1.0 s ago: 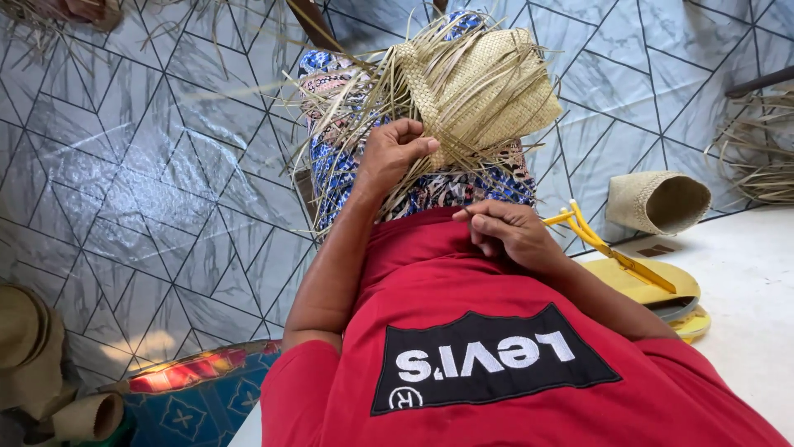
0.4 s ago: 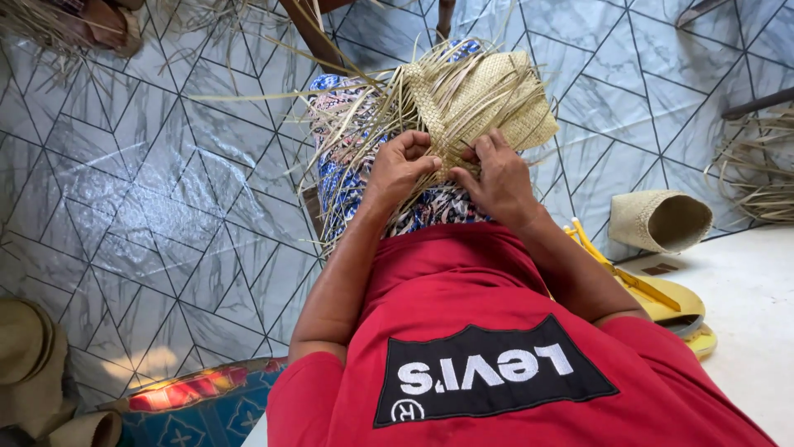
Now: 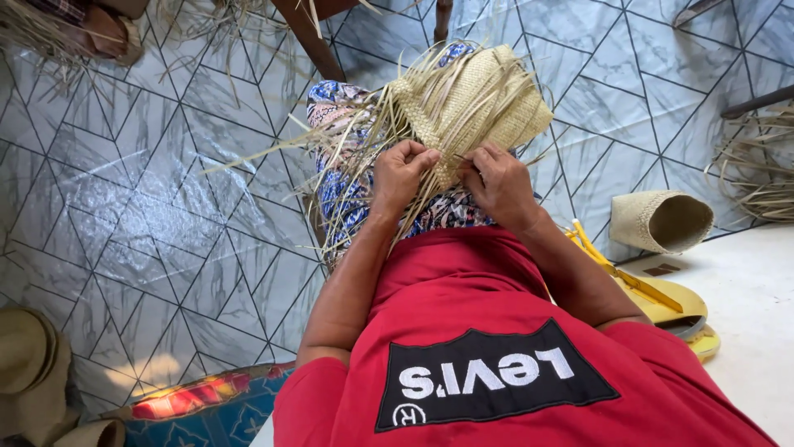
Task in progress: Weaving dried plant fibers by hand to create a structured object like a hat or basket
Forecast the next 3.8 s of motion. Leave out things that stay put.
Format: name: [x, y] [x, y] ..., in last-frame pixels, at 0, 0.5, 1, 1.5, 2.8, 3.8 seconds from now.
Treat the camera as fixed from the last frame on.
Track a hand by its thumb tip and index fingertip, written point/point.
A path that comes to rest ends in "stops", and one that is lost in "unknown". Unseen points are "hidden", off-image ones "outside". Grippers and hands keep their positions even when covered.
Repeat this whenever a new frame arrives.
partly woven straw basket with loose fibers: [471, 107] [482, 106] [496, 125] [493, 123] [490, 129] [481, 125]
left hand: [439, 151]/[434, 155] [444, 171]/[435, 137] [442, 171]/[438, 142] [449, 170]/[440, 140] [444, 166]/[436, 150] [444, 179]/[434, 154]
right hand: [460, 167]/[465, 160] [479, 248]/[462, 220] [477, 204]/[471, 179] [475, 202]/[462, 178] [479, 205]/[460, 188] [475, 201]/[457, 183]

